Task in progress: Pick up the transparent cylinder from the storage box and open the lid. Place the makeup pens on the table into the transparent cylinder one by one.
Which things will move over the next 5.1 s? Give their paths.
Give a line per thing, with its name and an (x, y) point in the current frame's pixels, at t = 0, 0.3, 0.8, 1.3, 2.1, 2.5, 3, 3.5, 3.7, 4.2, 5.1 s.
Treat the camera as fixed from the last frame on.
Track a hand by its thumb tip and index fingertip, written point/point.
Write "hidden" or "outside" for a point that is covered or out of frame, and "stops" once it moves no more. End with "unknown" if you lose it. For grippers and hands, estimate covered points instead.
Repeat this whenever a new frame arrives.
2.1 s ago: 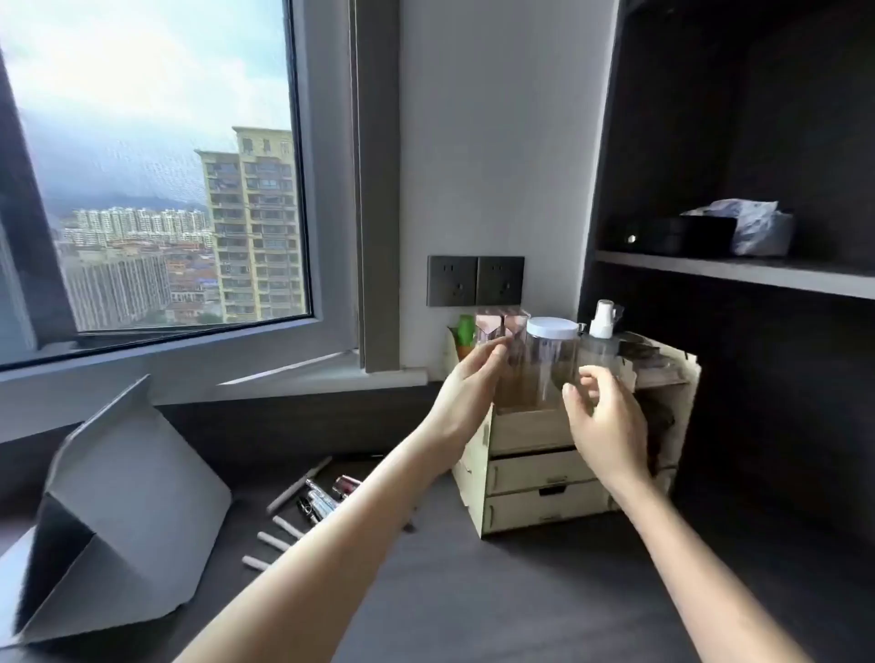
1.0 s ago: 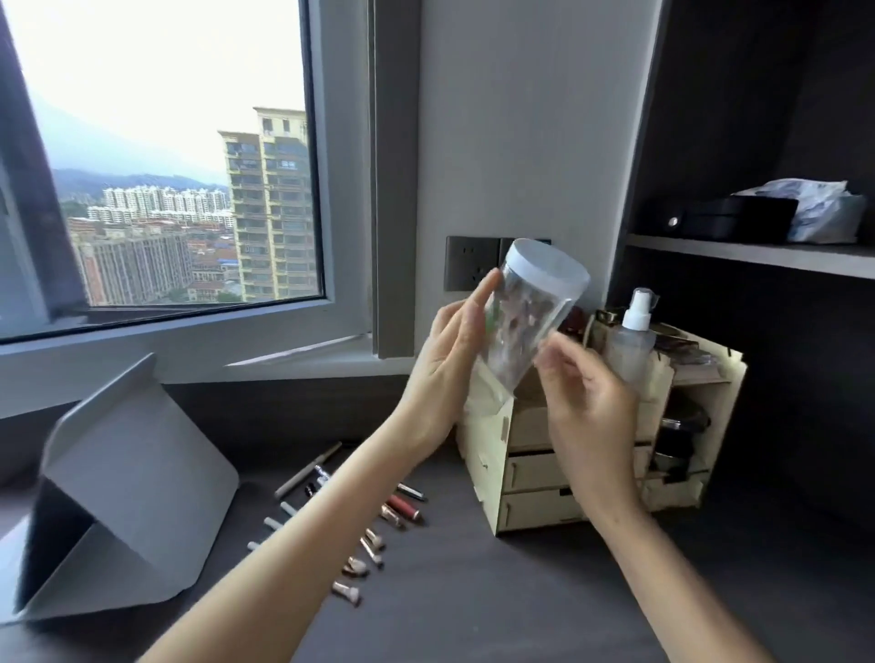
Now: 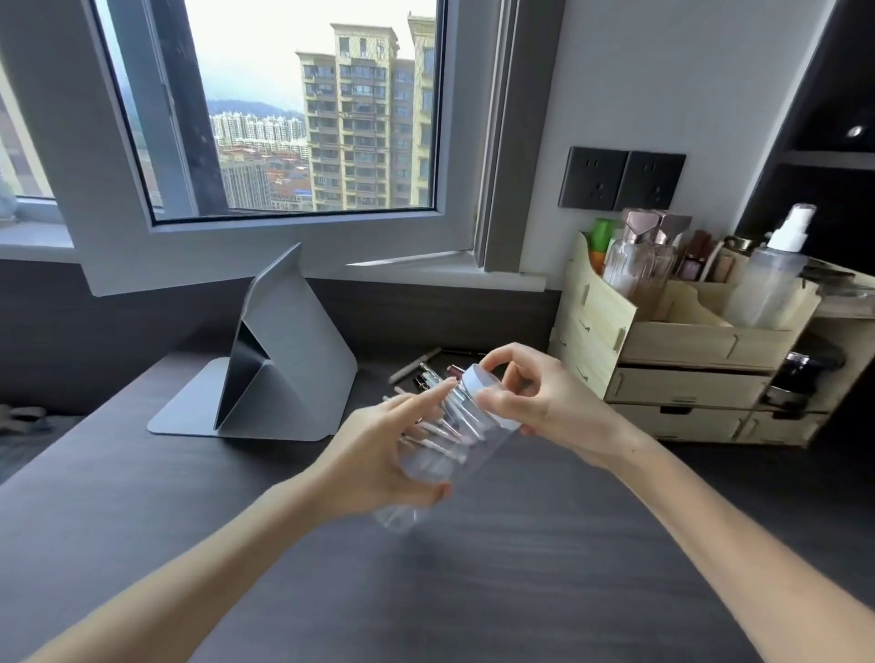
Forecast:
transparent plastic cylinder: (440, 454) (430, 460) (378, 400) (342, 379) (391, 409) (365, 386) (372, 392) (389, 405) (386, 406) (371, 391) (389, 409)
white round lid: (489, 395) (503, 407) (558, 459) (528, 452) stops
white makeup brush: (431, 445) (431, 445) (431, 445) (431, 445) (403, 421) (374, 408) (365, 422) hidden hidden hidden hidden
white makeup brush: (424, 413) (424, 413) (424, 413) (424, 413) (424, 413) (424, 413) (427, 415) (396, 418) (383, 431) hidden hidden
white makeup brush: (431, 409) (431, 409) (431, 409) (431, 409) (431, 409) (431, 409) (431, 409) (431, 409) (431, 409) (431, 409) (387, 429)
left hand: (450, 488)/(461, 374) (439, 488)/(470, 380) (406, 428)/(363, 339) (375, 417)/(315, 344) (381, 438)/(374, 368) (373, 422)/(336, 348) (374, 420)/(346, 355) (387, 431)/(369, 364) (384, 433)/(368, 366) (376, 424)/(344, 356) (390, 430)/(369, 367)
right hand: (472, 391)/(473, 373) (494, 427)/(470, 356) (541, 483)/(558, 450) (449, 471)/(464, 460) (448, 401)/(448, 403) (462, 407)/(461, 414) (459, 429)/(466, 425) (438, 403)/(440, 406) (426, 400)/(417, 406) (460, 463)/(471, 460) (420, 405)/(419, 411)

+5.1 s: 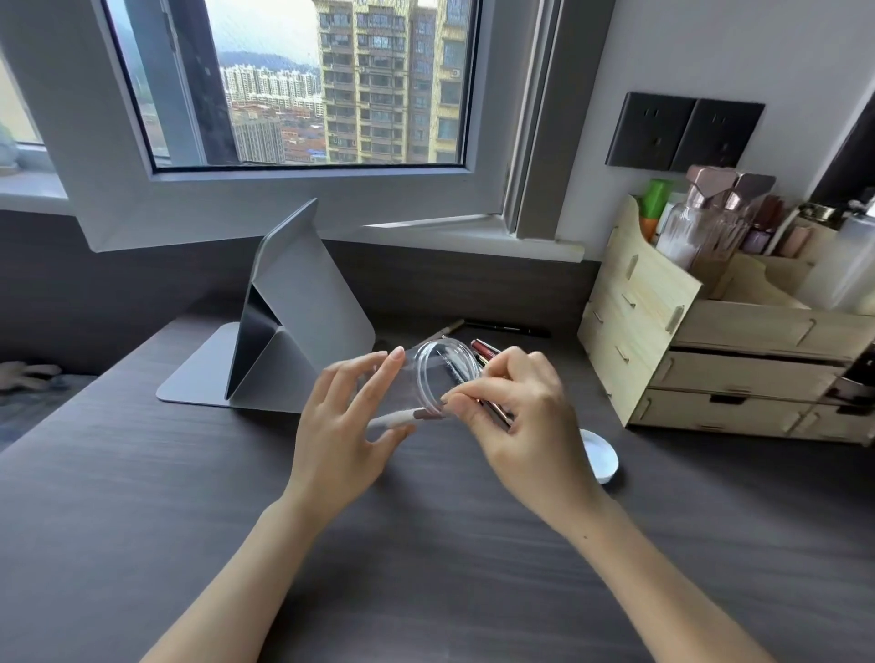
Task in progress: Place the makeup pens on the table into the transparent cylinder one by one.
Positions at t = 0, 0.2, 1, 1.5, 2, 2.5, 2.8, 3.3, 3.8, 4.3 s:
transparent plastic cylinder: (413, 388) (410, 381) (400, 373) (418, 391) (407, 378) (405, 379) (406, 380) (415, 395) (379, 360) (379, 359)
white makeup brush: (480, 388) (480, 388) (530, 356) (426, 410) (410, 402) hidden hidden hidden hidden hidden
white makeup brush: hidden (483, 386) (483, 386) (483, 386) (483, 386) (484, 376) (568, 321) (423, 405) (394, 380) hidden
thick black makeup pen: (458, 386) (458, 386) (458, 386) (458, 386) (458, 386) (458, 386) (458, 386) (425, 409) (403, 424) (478, 367)
left hand: (414, 412)/(393, 341) (410, 405)/(384, 336) (402, 405)/(376, 331) (414, 419)/(402, 347) (407, 408)/(385, 336) (406, 409)/(383, 336) (407, 410)/(386, 338) (418, 423)/(404, 348) (396, 396)/(348, 319) (393, 399)/(348, 321)
right hand: (452, 389)/(449, 393) (494, 360)/(472, 368) (606, 372)/(597, 386) (482, 390)/(488, 403) (527, 358)/(518, 370) (515, 397)/(520, 403) (661, 323)/(654, 333) (471, 373)/(488, 377) (399, 435)/(420, 413) (499, 380)/(494, 407)

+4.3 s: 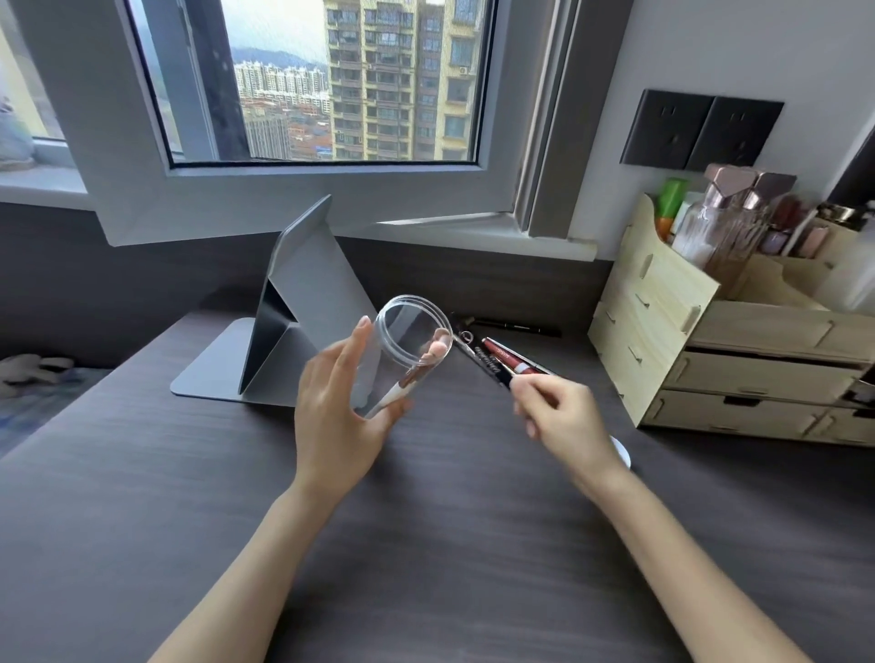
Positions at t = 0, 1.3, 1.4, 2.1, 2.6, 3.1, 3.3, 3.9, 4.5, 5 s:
transparent plastic cylinder: (394, 355) (418, 375) (418, 374) (431, 386) (425, 384) (413, 370) (413, 372) (436, 400) (428, 387) (422, 381)
thick black makeup pen: (492, 365) (410, 399) (408, 399) (421, 412) (416, 412) (401, 400) (402, 400) (427, 424) (417, 415) (410, 408)
red makeup tube with silver band: (510, 360) (510, 360) (519, 363) hidden (459, 385) (426, 376) (426, 370) (461, 403) (451, 391) (442, 381)
gold makeup pencil: (512, 372) (512, 372) (512, 372) (512, 372) (512, 372) (512, 372) (521, 331) (468, 380) hidden hidden
left hand: (407, 396)/(364, 317) (416, 412)/(400, 333) (415, 412)/(399, 333) (425, 415)/(418, 342) (426, 417)/(412, 342) (417, 410)/(393, 331) (415, 410)/(392, 330) (431, 428)/(428, 355) (420, 428)/(414, 346) (417, 423)/(407, 340)
right hand: (512, 379)/(507, 405) (546, 381)/(556, 376) (545, 381)/(556, 376) (544, 387)/(534, 376) (483, 367)/(483, 382) (526, 376)/(534, 379) (548, 363)/(544, 365) (476, 386)/(502, 376) (554, 351)/(543, 365) (565, 362)/(560, 370)

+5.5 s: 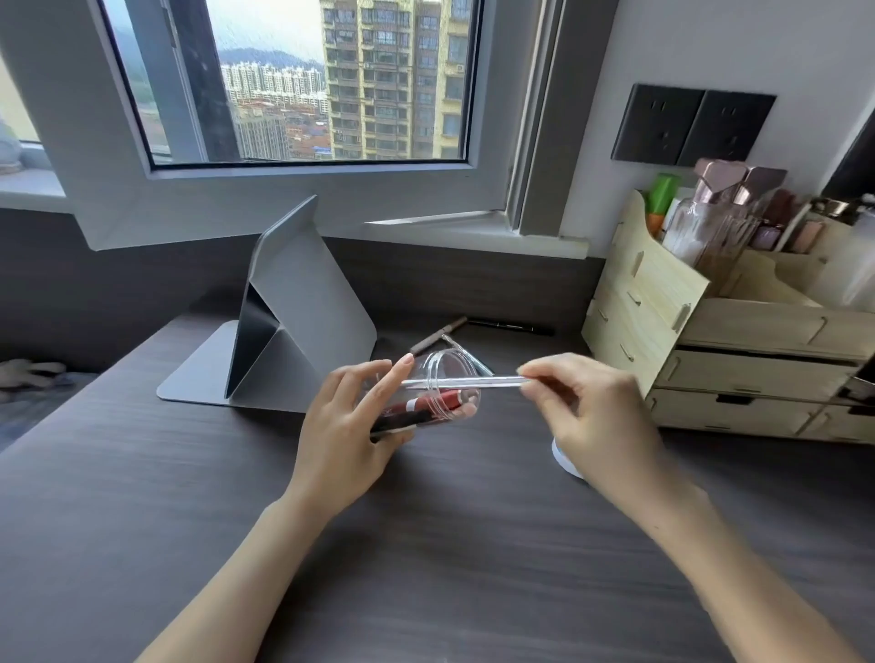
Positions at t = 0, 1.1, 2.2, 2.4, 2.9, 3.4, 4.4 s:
transparent plastic cylinder: (417, 395) (399, 375) (379, 358) (385, 362) (398, 371) (428, 405) (407, 372)
thick black makeup pen: (405, 421) (389, 402) hidden hidden hidden hidden hidden
red makeup tube with silver band: (428, 403) (420, 373) (400, 353) (406, 355) (420, 365) (456, 411) (430, 365)
silver-blue makeup pen: (468, 355) (488, 311) (393, 350) hidden hidden hidden hidden
beige makeup pencil: (439, 335) (439, 335) (439, 335) (451, 323) (484, 291) (439, 394) (405, 364)
left hand: (407, 430)/(402, 352) (402, 416)/(378, 335) (389, 403)/(350, 319) (392, 403)/(354, 320) (401, 413)/(372, 332) (420, 438)/(414, 360) (407, 417)/(381, 337)
right hand: (524, 381)/(516, 377) (494, 346)/(486, 354) (477, 341)/(471, 317) (461, 339)/(457, 332) (531, 318)/(525, 317) (456, 379)/(493, 387) (528, 343)/(531, 340)

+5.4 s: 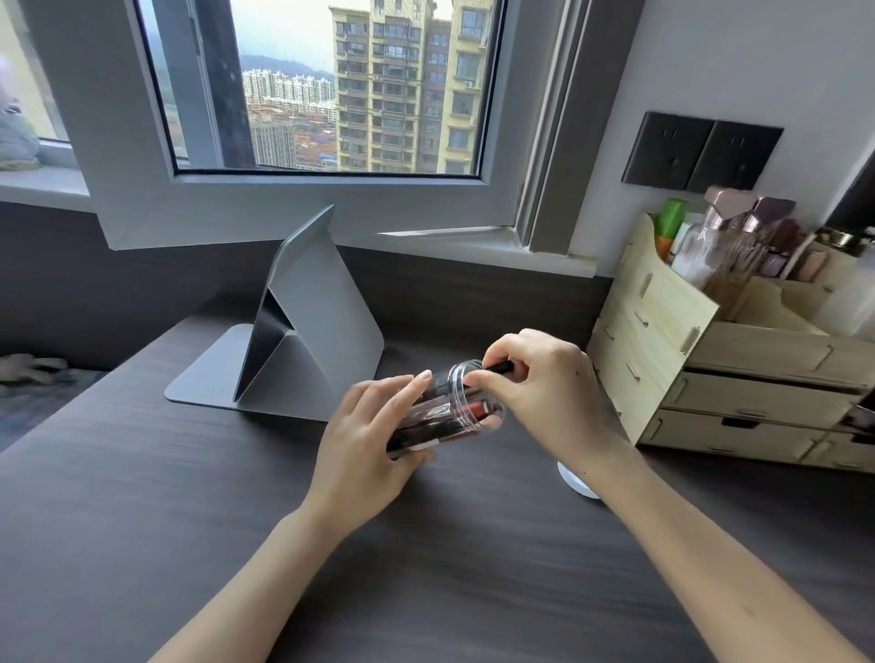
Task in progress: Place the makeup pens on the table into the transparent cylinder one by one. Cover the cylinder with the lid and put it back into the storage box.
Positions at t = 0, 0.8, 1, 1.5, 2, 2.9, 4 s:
transparent plastic cylinder: (437, 410) (427, 394) (455, 408) (462, 447) (460, 472) (505, 420) (855, 265)
white round lid: (577, 480) (591, 468) (575, 436) (546, 400) (533, 417) (584, 361) outside
slim black eyeliner pen: (465, 381) (439, 388) (474, 393) hidden hidden hidden hidden
left hand: (429, 451)/(424, 368) (435, 446)/(409, 361) (465, 464)/(449, 373) (478, 500)/(474, 392) (476, 522)/(483, 416) (529, 474)/(512, 367) (797, 296)/(835, 236)
right hand: (468, 369)/(485, 368) (563, 478)/(574, 417) (544, 457)/(557, 378) (524, 433)/(511, 339) (501, 425)/(487, 376) (539, 361)/(531, 302) (846, 250)/outside

